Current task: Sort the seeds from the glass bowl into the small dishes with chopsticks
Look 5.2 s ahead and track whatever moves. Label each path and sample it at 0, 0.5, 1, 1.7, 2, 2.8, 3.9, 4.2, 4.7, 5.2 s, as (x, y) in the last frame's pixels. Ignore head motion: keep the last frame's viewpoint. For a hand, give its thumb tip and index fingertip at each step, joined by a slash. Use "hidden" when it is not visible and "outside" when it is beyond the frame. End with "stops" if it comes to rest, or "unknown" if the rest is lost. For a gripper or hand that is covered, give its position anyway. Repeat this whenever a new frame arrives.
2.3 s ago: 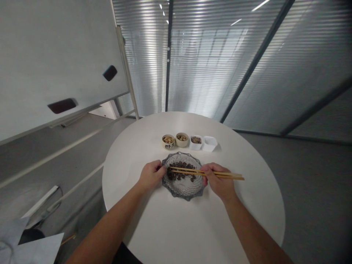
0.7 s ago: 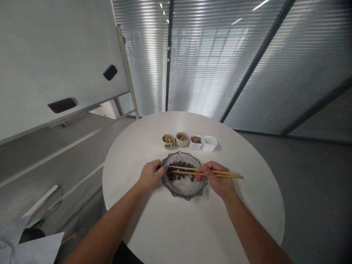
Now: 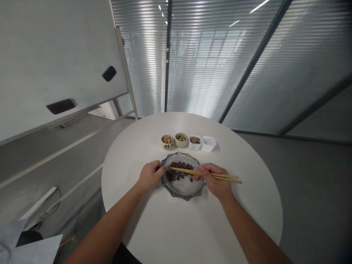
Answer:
pair of wooden chopsticks: (206, 174) (207, 175) (209, 173) (208, 173) (207, 174) (209, 174) (213, 177) (214, 178) (232, 173) (230, 174)
right hand: (200, 166)/(197, 173) (202, 167)/(198, 173) (207, 165)/(201, 171) (204, 164)/(201, 170) (202, 166)/(198, 172) (206, 165)/(201, 172) (202, 175)/(206, 175) (203, 177)/(204, 178) (222, 165)/(216, 168) (219, 166)/(215, 174)

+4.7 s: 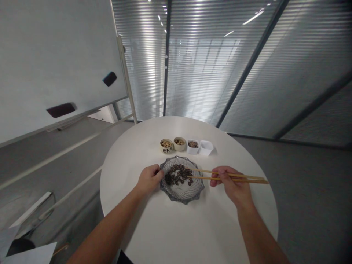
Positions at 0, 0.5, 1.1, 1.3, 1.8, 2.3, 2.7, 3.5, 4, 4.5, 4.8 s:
pair of wooden chopsticks: (228, 177) (226, 177) (229, 180) (227, 181) (227, 179) (223, 180) (225, 181) (252, 160) (239, 160) (216, 169) (215, 169)
small dark seed: hidden hidden hidden hidden hidden hidden (186, 171) (208, 141) hidden hidden hidden
right hand: (218, 168)/(213, 172) (216, 170)/(212, 177) (218, 173)/(213, 178) (216, 172)/(212, 180) (219, 170)/(213, 177) (214, 172)/(209, 178) (217, 171)/(211, 180) (254, 149)/(240, 155) (235, 153)/(229, 156) (211, 160)/(206, 166) (210, 161)/(204, 168)

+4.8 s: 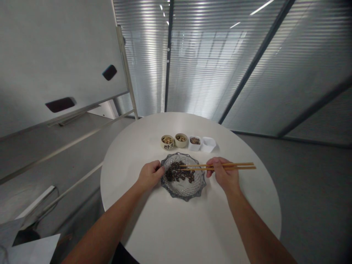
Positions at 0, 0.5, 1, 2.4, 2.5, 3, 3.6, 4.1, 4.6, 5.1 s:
pair of wooden chopsticks: (218, 166) (216, 167) (218, 169) (245, 148) (244, 149) (226, 167) (216, 168) (217, 171) (257, 166) (248, 156)
small dark seed: hidden hidden hidden hidden hidden hidden hidden (179, 165) (202, 143) hidden
right hand: (212, 158)/(207, 165) (210, 160)/(205, 166) (210, 160)/(206, 168) (243, 139)/(233, 145) (244, 139)/(233, 145) (223, 157)/(213, 164) (212, 160)/(205, 166) (213, 161)/(205, 169) (257, 152)/(237, 159) (251, 145)/(237, 150)

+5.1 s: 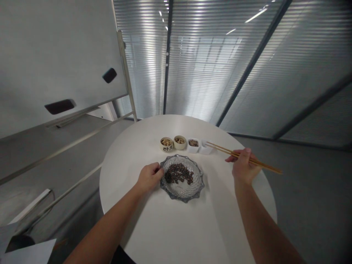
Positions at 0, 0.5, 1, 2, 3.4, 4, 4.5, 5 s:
pair of wooden chopsticks: (244, 158) (211, 169) (209, 169) (251, 157) (205, 170) stops
small dark seed: hidden hidden (176, 166) (208, 142) hidden hidden hidden hidden
right hand: (247, 148)/(234, 153) (208, 161)/(200, 168) (204, 161)/(198, 168) (249, 144)/(236, 151) (197, 163)/(195, 170) (201, 160)/(196, 169) stops

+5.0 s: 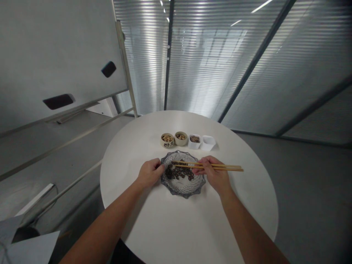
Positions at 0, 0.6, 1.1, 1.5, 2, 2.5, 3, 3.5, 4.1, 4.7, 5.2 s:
pair of wooden chopsticks: (208, 166) (212, 170) (225, 171) (215, 169) (209, 184) (233, 182) (246, 160) (233, 165) (218, 171) stops
small dark seed: hidden hidden hidden hidden (175, 162) (184, 152) (206, 138) hidden hidden hidden hidden
right hand: (201, 157)/(199, 163) (204, 161)/(199, 168) (220, 159)/(210, 166) (209, 160)/(203, 167) (197, 176)/(193, 180) (219, 168)/(210, 172) (236, 148)/(229, 154) unknown

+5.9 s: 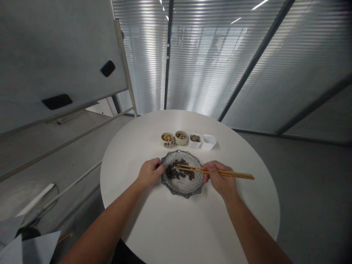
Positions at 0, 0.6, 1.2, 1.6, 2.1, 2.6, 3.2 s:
pair of wooden chopsticks: (216, 172) (221, 174) (218, 173) (225, 174) (245, 176) (249, 148) (246, 158)
small dark seed: hidden hidden (180, 162) (182, 160) (192, 151) (209, 138) hidden
right hand: (208, 164)/(203, 171) (210, 165)/(205, 172) (208, 163)/(204, 172) (218, 162)/(209, 170) (239, 160)/(224, 166) (248, 138)/(238, 145) (241, 148)/(236, 154)

